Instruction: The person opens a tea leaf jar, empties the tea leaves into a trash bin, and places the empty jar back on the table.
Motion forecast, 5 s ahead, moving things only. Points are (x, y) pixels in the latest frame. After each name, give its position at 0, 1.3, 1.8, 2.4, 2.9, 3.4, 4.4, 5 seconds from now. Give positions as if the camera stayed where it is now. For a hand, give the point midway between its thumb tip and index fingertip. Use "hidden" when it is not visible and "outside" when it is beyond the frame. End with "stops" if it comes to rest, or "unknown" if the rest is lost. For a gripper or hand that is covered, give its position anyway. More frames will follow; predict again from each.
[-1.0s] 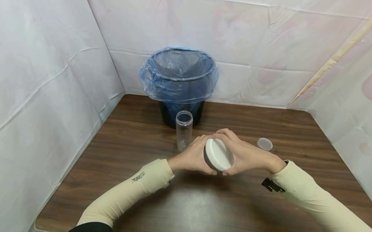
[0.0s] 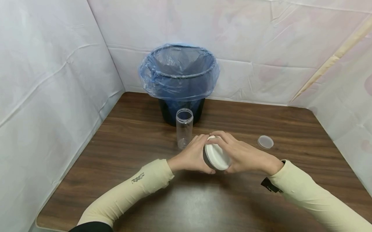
wide clear plastic jar: (206, 157) (205, 158) (210, 156) (214, 155) (216, 156) (216, 157) (218, 156) (213, 130)
white jar lid: (217, 154) (217, 156) (225, 149) (237, 129) (240, 134) (244, 137) (245, 140) (248, 141)
left hand: (214, 156) (212, 161) (213, 159) (214, 159) (214, 160) (215, 160) (217, 159) (212, 130)
right hand: (216, 159) (217, 162) (223, 154) (233, 131) (235, 133) (238, 138) (238, 139) (235, 110)

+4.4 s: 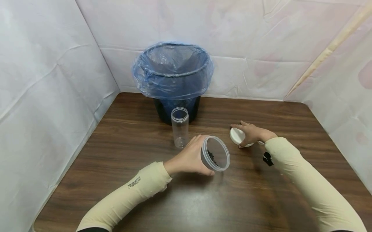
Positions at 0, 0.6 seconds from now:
wide clear plastic jar: (214, 154) (207, 128)
left hand: (213, 157) (207, 129)
right hand: (235, 137) (230, 107)

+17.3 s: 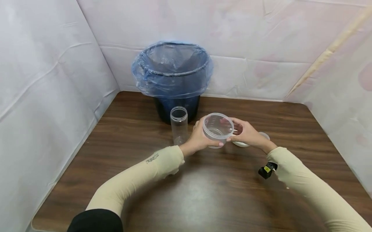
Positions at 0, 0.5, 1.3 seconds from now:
wide clear plastic jar: (217, 130) (214, 134) (212, 136)
left hand: (217, 130) (213, 134) (212, 136)
right hand: (225, 130) (220, 134) (219, 136)

